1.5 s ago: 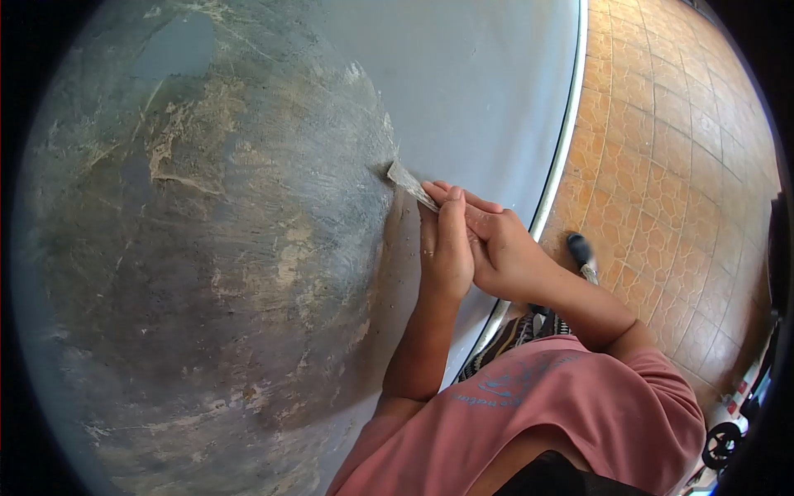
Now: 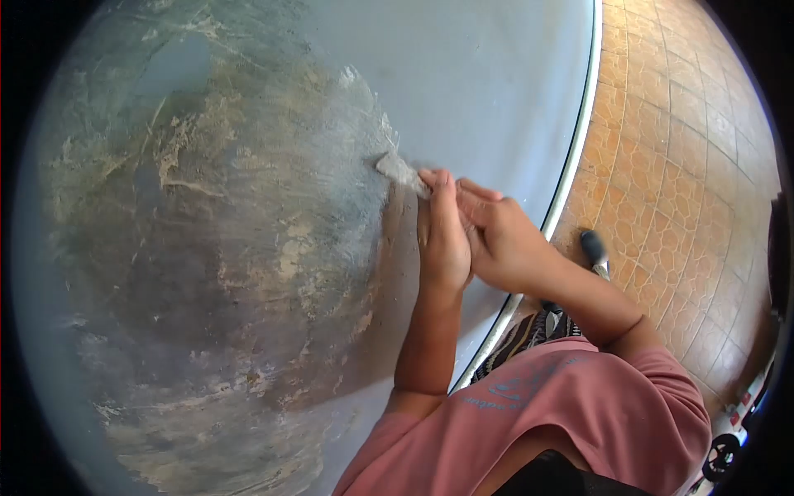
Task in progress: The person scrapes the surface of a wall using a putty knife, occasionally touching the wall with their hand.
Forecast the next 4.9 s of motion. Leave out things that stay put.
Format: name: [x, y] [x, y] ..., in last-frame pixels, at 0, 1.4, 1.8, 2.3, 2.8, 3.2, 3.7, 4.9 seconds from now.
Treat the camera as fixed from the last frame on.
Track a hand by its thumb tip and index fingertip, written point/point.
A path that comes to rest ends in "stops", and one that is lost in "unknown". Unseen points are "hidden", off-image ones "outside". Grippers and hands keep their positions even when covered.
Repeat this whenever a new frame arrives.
metal putty knife: [408, 177] [405, 132] [412, 121] [416, 180] [412, 177] [406, 144] [408, 140] [419, 188]
left hand: [439, 167]/[453, 169] [438, 142]/[455, 143] [434, 125]/[466, 131] [425, 177]/[443, 156] [442, 171]/[470, 177] [434, 145]/[479, 166] [445, 142]/[468, 152] [446, 185]/[475, 196]
right hand: [456, 207]/[434, 165] [447, 188]/[425, 148] [450, 172]/[434, 134] [464, 215]/[453, 176] [456, 212]/[434, 169] [447, 195]/[432, 150] [450, 183]/[435, 144] [458, 225]/[441, 190]

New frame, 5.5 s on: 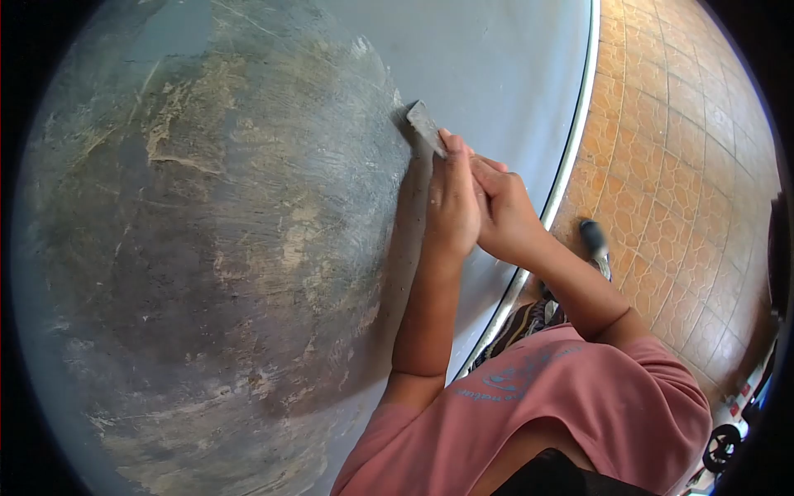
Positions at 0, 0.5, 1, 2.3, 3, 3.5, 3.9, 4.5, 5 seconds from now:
metal putty knife: [431, 133] [430, 180] [428, 160] [424, 138] [434, 144] [427, 174] [426, 177] [432, 163] [428, 146]
left hand: [448, 136]/[482, 160] [457, 179]/[487, 193] [458, 169]/[484, 184] [447, 151]/[480, 169] [455, 142]/[502, 174] [448, 165]/[491, 185] [437, 171]/[482, 185] [458, 160]/[486, 176] [450, 153]/[480, 171]
right hand: [461, 185]/[445, 151] [474, 212]/[454, 179] [467, 205]/[449, 178] [459, 191]/[442, 158] [468, 189]/[450, 154] [469, 213]/[450, 186] [468, 212]/[449, 185] [476, 201]/[458, 172] [466, 193]/[448, 170]

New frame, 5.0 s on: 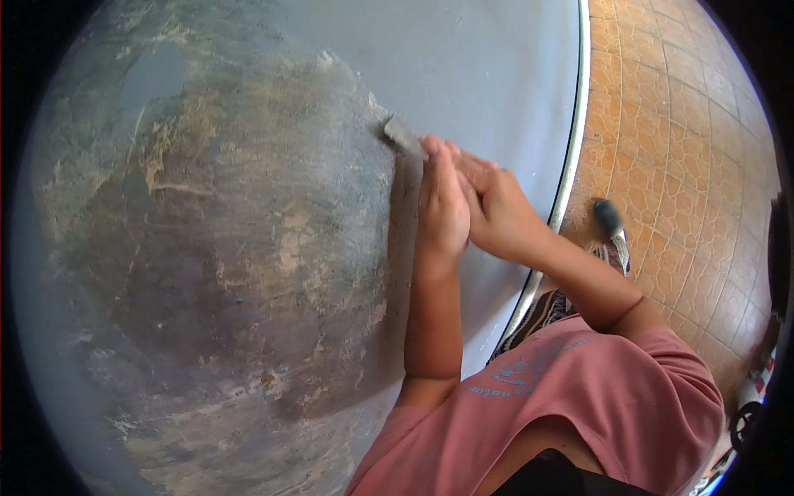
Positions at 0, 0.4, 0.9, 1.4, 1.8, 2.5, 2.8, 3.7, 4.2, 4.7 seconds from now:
metal putty knife: [411, 141] [413, 122] [417, 142] [401, 163] [420, 156] [411, 148] [409, 134] [417, 147] [398, 114] [411, 141]
left hand: [429, 145]/[468, 159] [429, 128]/[465, 149] [438, 134]/[476, 140] [395, 149]/[438, 119] [418, 136]/[460, 128] [404, 117]/[449, 113] [408, 121]/[442, 104] [423, 127]/[454, 119] [403, 104]/[443, 99] [411, 123]/[448, 117]
right hand: [454, 183]/[435, 162] [452, 171]/[437, 156] [462, 176]/[439, 146] [469, 181]/[423, 136] [486, 161]/[436, 132] [482, 153]/[427, 124] [487, 148]/[436, 122] [482, 159]/[426, 127] [470, 151]/[424, 111] [472, 159]/[425, 124]

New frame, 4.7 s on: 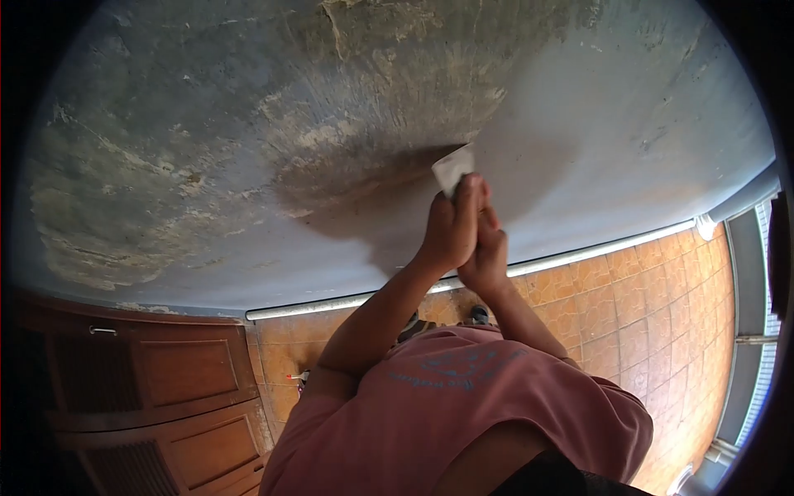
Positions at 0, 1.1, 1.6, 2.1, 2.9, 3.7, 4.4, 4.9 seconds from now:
metal putty knife: [455, 175] [457, 173] [481, 148] [452, 179] [483, 143] [462, 165] [486, 133] [468, 163]
left hand: [470, 173]/[486, 194] [480, 171]/[494, 191] [500, 150]/[513, 172] [472, 175]/[484, 195] [504, 146]/[519, 170] [487, 163]/[500, 181] [514, 138]/[526, 160] [492, 160]/[503, 175]
right hand: [463, 225]/[474, 182] [474, 228]/[479, 177] [481, 215]/[489, 166] [460, 228]/[476, 181] [482, 213]/[494, 161] [474, 227]/[481, 178] [495, 203]/[498, 155] [484, 217]/[491, 172]

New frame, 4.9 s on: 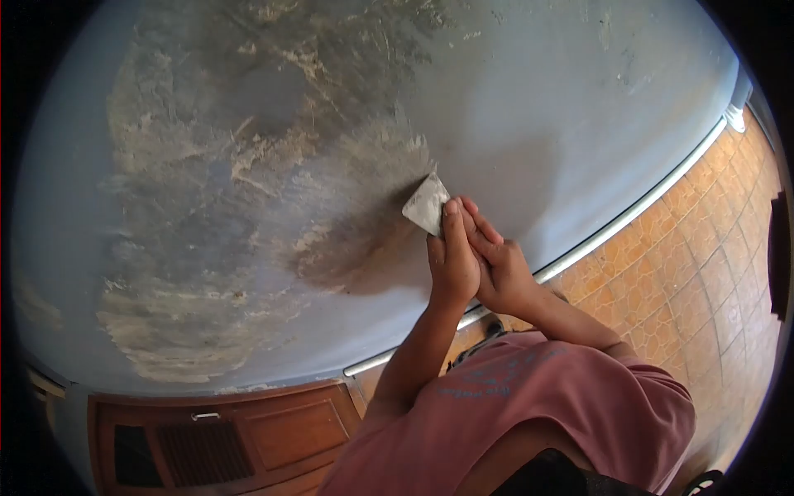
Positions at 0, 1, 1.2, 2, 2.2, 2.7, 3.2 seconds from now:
metal putty knife: [432, 210] [445, 186] [431, 220] [437, 208] [433, 218] [445, 170] [432, 219]
left hand: [449, 199]/[474, 202] [459, 187]/[484, 201] [452, 212]/[474, 222] [460, 203]/[477, 215] [455, 210]/[475, 222] [464, 178]/[485, 197] [448, 217]/[467, 229]
right hand: [470, 250]/[455, 209] [469, 239]/[463, 190] [466, 261]/[459, 215] [468, 254]/[461, 208] [468, 260]/[459, 215] [473, 229]/[465, 183] [459, 263]/[451, 223]

